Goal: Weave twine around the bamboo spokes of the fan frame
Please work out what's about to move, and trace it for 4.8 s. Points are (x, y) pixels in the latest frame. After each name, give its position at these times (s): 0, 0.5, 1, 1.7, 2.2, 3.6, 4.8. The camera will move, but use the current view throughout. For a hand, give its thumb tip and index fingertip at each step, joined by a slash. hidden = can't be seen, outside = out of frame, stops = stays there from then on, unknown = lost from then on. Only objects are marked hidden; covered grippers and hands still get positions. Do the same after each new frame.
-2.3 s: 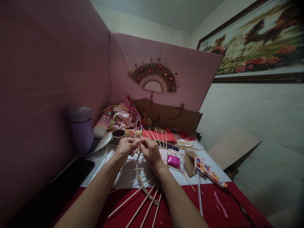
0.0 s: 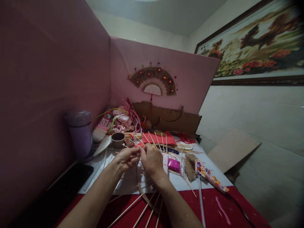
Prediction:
right hand: (143, 148)/(143, 152) (143, 152)/(141, 155) (141, 152)/(142, 156) (142, 155)/(141, 158) (149, 146)/(147, 148) (145, 148)/(141, 148) (145, 149)/(143, 149)

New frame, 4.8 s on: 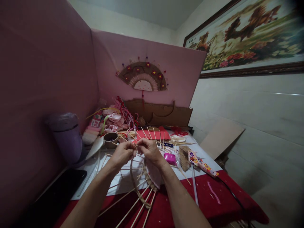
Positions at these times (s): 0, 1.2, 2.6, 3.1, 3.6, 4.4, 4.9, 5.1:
bamboo fan frame with pink fabric center: (146, 170) (147, 168) (148, 168) (146, 171) (147, 171) (152, 168) (147, 166) (145, 168)
strand of jute twine: (136, 147) (135, 146) (135, 145) (135, 148) (123, 150) (132, 151) (131, 152) (128, 155)
left hand: (135, 152)/(137, 150) (137, 146)/(136, 149) (133, 144)/(134, 147) (135, 144)/(134, 145) (117, 149)/(114, 147) (141, 149)/(134, 152) (136, 146)/(133, 151) (134, 146)/(132, 152)
right hand: (139, 147)/(136, 147) (141, 146)/(136, 147) (145, 140)/(143, 142) (135, 147)/(137, 148) (140, 145)/(140, 143) (134, 152)/(133, 149) (163, 146)/(163, 148) (158, 147)/(158, 151)

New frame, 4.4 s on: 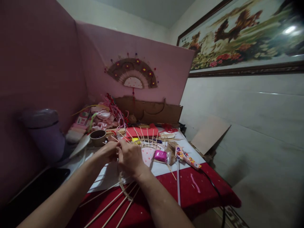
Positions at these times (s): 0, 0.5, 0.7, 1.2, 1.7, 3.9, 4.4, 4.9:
bamboo fan frame with pink fabric center: (138, 163) (131, 162) (128, 164) (133, 158) (179, 174) (270, 214) (217, 166) (204, 163)
strand of jute twine: (117, 148) (116, 149) (111, 152) (109, 149) (137, 171) hidden (149, 167) (151, 170)
left hand: (128, 146)/(121, 149) (120, 143)/(118, 148) (117, 143)/(115, 149) (115, 138)/(114, 140) (128, 165)/(130, 152) unknown
right hand: (119, 149)/(119, 146) (148, 142)/(149, 144) (143, 143)/(144, 148) (143, 137)/(147, 139) (179, 147)/(180, 148) (295, 197)/(279, 180) (230, 148)/(226, 146) unknown

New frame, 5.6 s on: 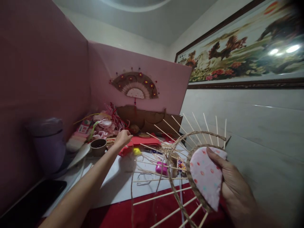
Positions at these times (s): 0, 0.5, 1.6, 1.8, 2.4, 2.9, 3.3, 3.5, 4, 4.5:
bamboo fan frame with pink fabric center: (194, 174) (196, 174) (194, 180) (195, 178) (194, 175) (191, 177) (192, 181) (189, 181) (188, 180) (186, 178)
ball of jute twine: (134, 129) (134, 129) (130, 141) (133, 136) (135, 127) (134, 129) stops
strand of jute twine: (133, 174) hidden (131, 182) stops
right hand: (203, 152)/(204, 153) (205, 154)/(206, 154) (206, 158)/(207, 159) (206, 158)/(206, 160) (206, 157)/(207, 160) (204, 157)/(205, 157) (206, 159)/(205, 160) (203, 160)/(202, 159) (201, 159)/(201, 158) (198, 157)/(200, 157)

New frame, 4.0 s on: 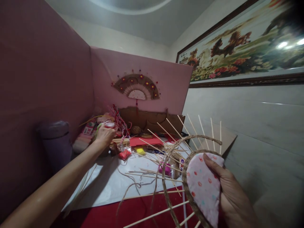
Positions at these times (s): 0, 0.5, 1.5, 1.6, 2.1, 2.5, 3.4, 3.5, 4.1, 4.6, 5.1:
bamboo fan frame with pink fabric center: (189, 180) (187, 177) (187, 175) (186, 175) (165, 169) (148, 156) (146, 158) stops
strand of jute twine: (132, 184) (132, 184) (126, 174) (123, 174) (94, 191) (103, 198) (123, 183) (123, 184) (123, 186) (119, 189) (117, 194)
right hand: (201, 159)/(202, 158) (199, 157)/(201, 157) (199, 154)/(200, 154) (198, 154)/(198, 154) (180, 145)/(180, 146) (159, 137)/(160, 138) (155, 141)/(157, 143) stops

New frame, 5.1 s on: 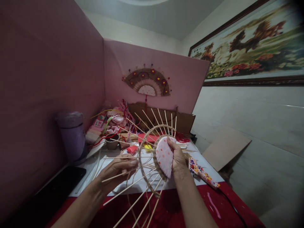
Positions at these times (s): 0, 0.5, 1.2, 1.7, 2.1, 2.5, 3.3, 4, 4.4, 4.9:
strand of jute twine: (128, 187) (129, 193) (128, 185) (133, 182) (125, 189) (126, 184) (129, 178) (129, 177) (133, 176) (128, 178)
left hand: (137, 164)/(131, 166) (138, 167)/(140, 165) (136, 160)/(134, 160) (137, 160)/(138, 157) (135, 159)/(135, 167) (135, 161)/(133, 165) (132, 159)/(134, 154) (137, 164)/(136, 163) (128, 158)/(127, 150) (120, 148)/(120, 147)

